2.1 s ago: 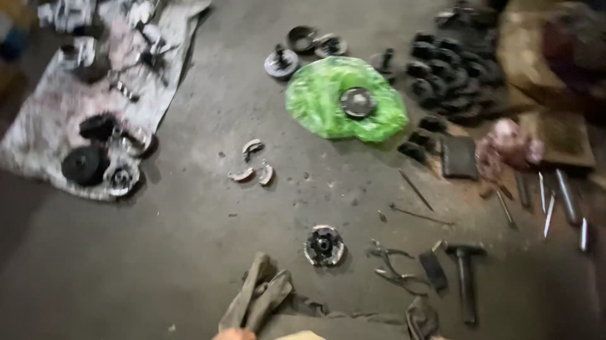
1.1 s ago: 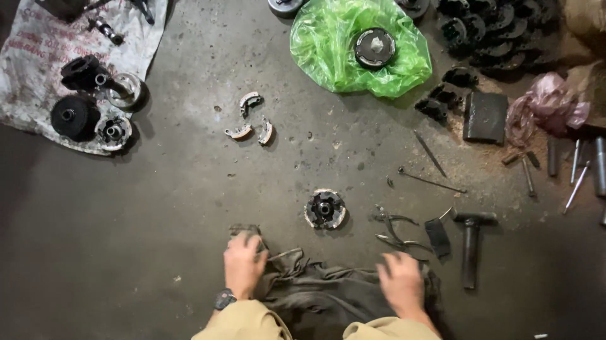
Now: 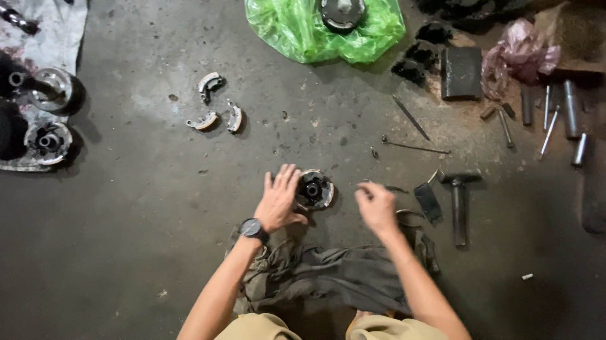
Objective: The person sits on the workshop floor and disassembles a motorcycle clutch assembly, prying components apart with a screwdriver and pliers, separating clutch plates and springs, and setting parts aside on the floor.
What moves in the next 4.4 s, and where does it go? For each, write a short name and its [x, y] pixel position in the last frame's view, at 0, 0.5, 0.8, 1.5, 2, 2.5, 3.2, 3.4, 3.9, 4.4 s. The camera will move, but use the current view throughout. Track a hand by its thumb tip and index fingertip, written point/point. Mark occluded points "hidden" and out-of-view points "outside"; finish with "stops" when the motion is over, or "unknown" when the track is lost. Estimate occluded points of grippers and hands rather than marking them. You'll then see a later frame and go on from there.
round clutch assembly: [312, 190] [318, 186] [318, 186] [307, 188] [310, 187] [310, 187] [306, 175] stops
small dark spring: [374, 153] [374, 153] [374, 153] [361, 154] [319, 206] hidden hidden hidden hidden hidden
left hand: [304, 224]/[297, 172] [296, 213]/[279, 168] [281, 201]/[273, 173] [310, 200]/[284, 174] [318, 214]/[320, 206] [296, 207]/[295, 202] [299, 178]/[295, 174] [306, 194]/[305, 189] [308, 195]/[306, 190] [311, 194]/[310, 191]
right hand: [357, 194]/[359, 186] [415, 171]/[414, 166] [418, 150]/[418, 150] [363, 161]/[367, 154] [329, 208]/[325, 207] [334, 189]/[329, 187] [329, 202]/[327, 193] [334, 197]/[330, 192] [314, 186]/[331, 173] [333, 185]/[343, 175]

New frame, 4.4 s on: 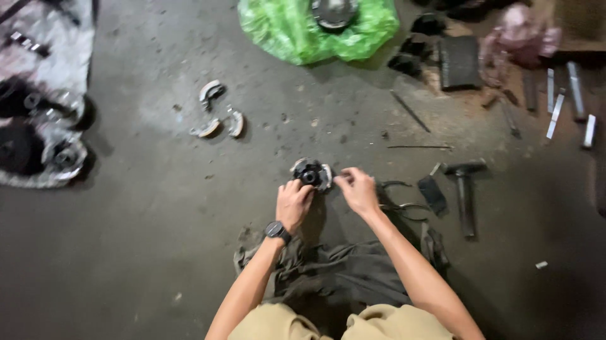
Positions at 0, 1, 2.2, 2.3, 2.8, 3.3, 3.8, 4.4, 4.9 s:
round clutch assembly: [311, 176] [306, 175] [308, 154] stops
dark cutting pliers: [388, 187] [341, 182] [351, 160] [345, 163] [336, 172] [338, 178] [345, 170] [336, 173] [342, 168]
small dark spring: [384, 135] [384, 135] [347, 176] [339, 177] [328, 184] hidden hidden hidden hidden
left hand: [314, 194]/[312, 190] [309, 193]/[308, 188] [325, 176]/[326, 167] [328, 179]/[329, 170] [323, 189]/[321, 185] [324, 194]/[324, 187] [315, 181]/[315, 179] [324, 188]/[324, 178] [312, 169]/[309, 165]
right hand: [336, 184]/[345, 174] [330, 196]/[337, 201] [349, 172]/[348, 168] [344, 177]/[341, 172] [333, 185]/[330, 180] [333, 188]/[333, 190] [338, 180]/[337, 183] [332, 183]/[331, 184] [337, 175]/[335, 180]

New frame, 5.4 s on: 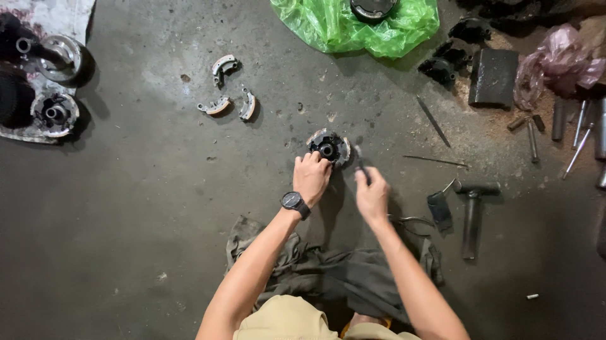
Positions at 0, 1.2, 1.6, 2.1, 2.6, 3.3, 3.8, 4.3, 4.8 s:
round clutch assembly: [328, 150] [333, 187] [333, 188] [331, 186] [334, 185] [329, 183] [327, 196] [328, 192] [335, 190]
dark cutting pliers: [362, 166] [389, 158] stops
thin metal hook rod: [436, 161] [351, 191] [345, 181] [340, 181] [332, 192] hidden hidden hidden [377, 187]
left hand: [330, 167]/[326, 167] [327, 205]/[312, 172] [312, 200]/[307, 180] [326, 189]/[318, 165] [323, 184]/[318, 168] [325, 185]/[317, 175] [317, 170]/[317, 173] [322, 180]/[314, 172] [338, 201]/[335, 162]
right hand: [358, 172]/[358, 174] [358, 190]/[363, 186] [350, 180]/[356, 179] [346, 183]/[350, 179] [338, 201]/[337, 200] [332, 192]/[334, 190] [319, 182]/[320, 180] [316, 165]/[316, 158] [384, 193]/[386, 185]

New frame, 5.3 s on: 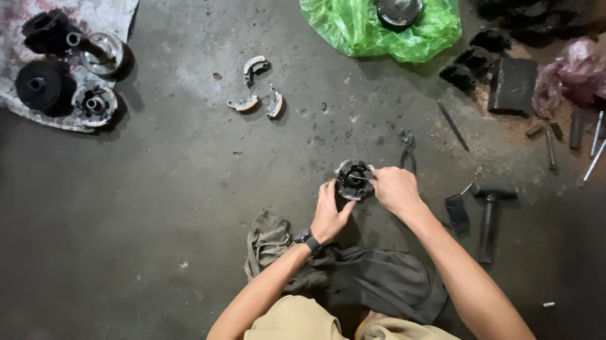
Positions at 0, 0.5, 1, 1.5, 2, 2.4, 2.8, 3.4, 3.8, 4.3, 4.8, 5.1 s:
round clutch assembly: [355, 179] [355, 181] [357, 180] [354, 196] [363, 184] [360, 175] [360, 179] [362, 177] [364, 175] [360, 187] [364, 177] [362, 174]
thin metal hook rod: [368, 179] [355, 182] [349, 182] [369, 178] [391, 174] [374, 172] [363, 178] [355, 182] [376, 182] [403, 183] [429, 184] [436, 185]
left hand: [353, 202]/[334, 178] [346, 182]/[340, 161] [344, 179]/[340, 167] [347, 171]/[338, 168] [351, 209]/[368, 160] [361, 204]/[339, 177] [349, 180]/[339, 154] [349, 177]/[345, 162] [352, 178]/[345, 168] [350, 174]/[345, 174] [353, 175]/[346, 163] [349, 171]/[345, 158]
right hand: [370, 180]/[374, 178] [363, 187]/[366, 184] [357, 188]/[357, 188] [335, 173]/[335, 169] [397, 180]/[400, 177] [377, 176]/[382, 173] [368, 182]/[372, 181] [360, 190]/[359, 190] [360, 188]/[362, 183] [358, 174]/[356, 169] [429, 193]/[434, 190] [431, 194]/[439, 188]

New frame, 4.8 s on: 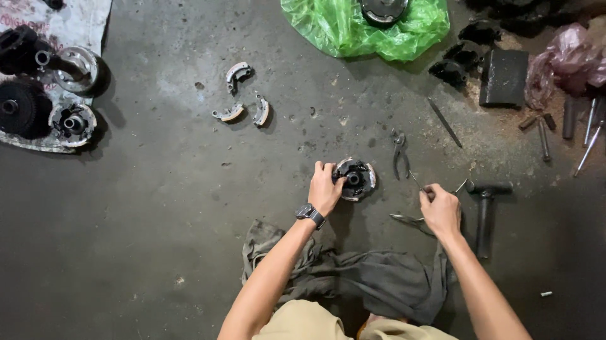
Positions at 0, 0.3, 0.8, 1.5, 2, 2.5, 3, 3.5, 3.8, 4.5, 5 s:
round clutch assembly: [354, 179] [352, 177] [337, 173] [345, 181] stops
dark cutting pliers: [401, 153] [401, 153] [401, 153] [396, 191] [377, 186] [370, 190] [385, 191] [369, 190] [371, 188] [363, 184] [376, 179]
thin metal hook rod: [419, 185] [424, 187] hidden hidden [433, 203] stops
left hand: [343, 179]/[336, 167] [339, 175]/[334, 162] [327, 168]/[331, 151] [350, 196]/[332, 165] [346, 206]/[334, 167] [347, 198]/[335, 165] [337, 188]/[345, 165] [353, 201]/[336, 164] stops
right hand: [421, 192]/[425, 189] [423, 193]/[430, 187] [398, 191]/[410, 178] [396, 196]/[396, 183] [375, 175]/[374, 173] [371, 178]/[367, 178] [375, 182]/[370, 177] [363, 177]/[361, 176] [367, 177]/[362, 173] [361, 175]/[358, 172] [362, 172]/[359, 168]

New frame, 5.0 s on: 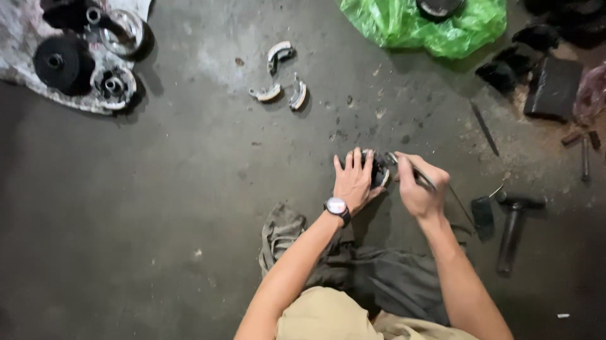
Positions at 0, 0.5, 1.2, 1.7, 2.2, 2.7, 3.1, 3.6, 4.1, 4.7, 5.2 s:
round clutch assembly: [375, 171] [374, 173] [374, 168] [373, 165] [366, 161] [375, 164] [372, 171] [363, 154] [392, 180] [407, 229] [398, 239]
dark cutting pliers: [411, 172] [437, 173] [404, 180] [429, 169] [404, 171] [426, 180] stops
tool with flat black handle: [483, 217] [483, 217] [483, 217] [483, 217] [483, 217] [483, 217] [483, 217] [494, 203] [503, 225] [479, 222] [505, 207]
left hand: [381, 191]/[368, 151] [369, 191]/[386, 162] [381, 187]/[365, 146] [376, 184]/[363, 143] [330, 170]/[329, 154] [377, 188]/[373, 138] [366, 194]/[382, 148] [382, 177]/[365, 125] [406, 215]/[393, 139] [408, 259]/[435, 197] [391, 277]/[426, 221]
right hand: [398, 162]/[395, 159] [430, 159]/[424, 155] [405, 166]/[401, 161] [425, 158]/[424, 165] [387, 177]/[401, 158] [396, 196]/[404, 181] [432, 201]/[435, 192] [486, 207]/[497, 200] [495, 226]/[499, 194] [458, 231]/[455, 220] [475, 227]/[467, 220]

